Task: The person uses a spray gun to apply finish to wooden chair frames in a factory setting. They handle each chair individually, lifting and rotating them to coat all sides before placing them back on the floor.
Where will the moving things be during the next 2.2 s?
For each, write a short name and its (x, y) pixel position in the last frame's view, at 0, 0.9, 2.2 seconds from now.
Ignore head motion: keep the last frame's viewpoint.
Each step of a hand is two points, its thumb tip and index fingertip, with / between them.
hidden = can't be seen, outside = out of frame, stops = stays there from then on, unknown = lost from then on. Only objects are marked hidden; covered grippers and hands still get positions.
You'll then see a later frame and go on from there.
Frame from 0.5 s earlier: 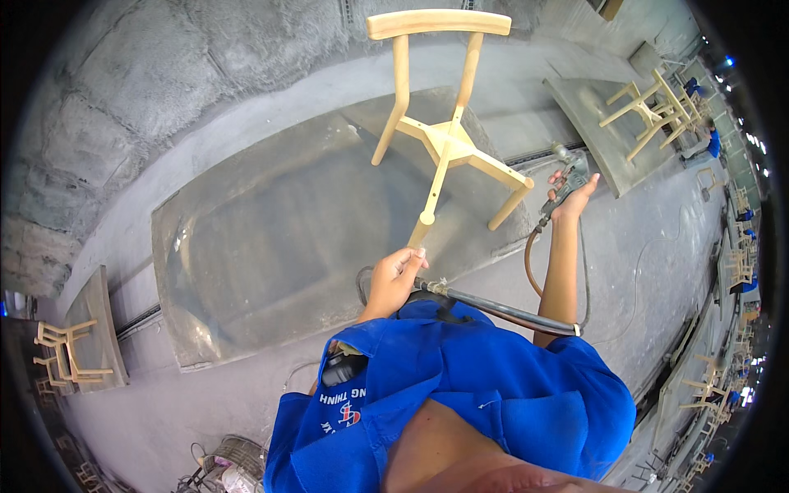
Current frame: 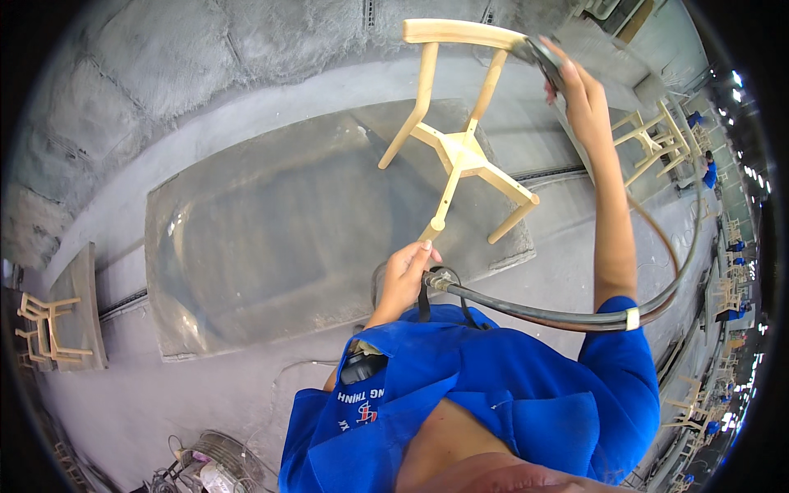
metal spray gun with hoses: (546, 62) (629, 56) (583, 336)
left hand: (425, 241)/(437, 260) (472, 223)/(483, 244) (566, 287)/(568, 296)
right hand: (564, 61)/(539, 47) (635, 40)/(623, 57) (614, 360)/(584, 320)

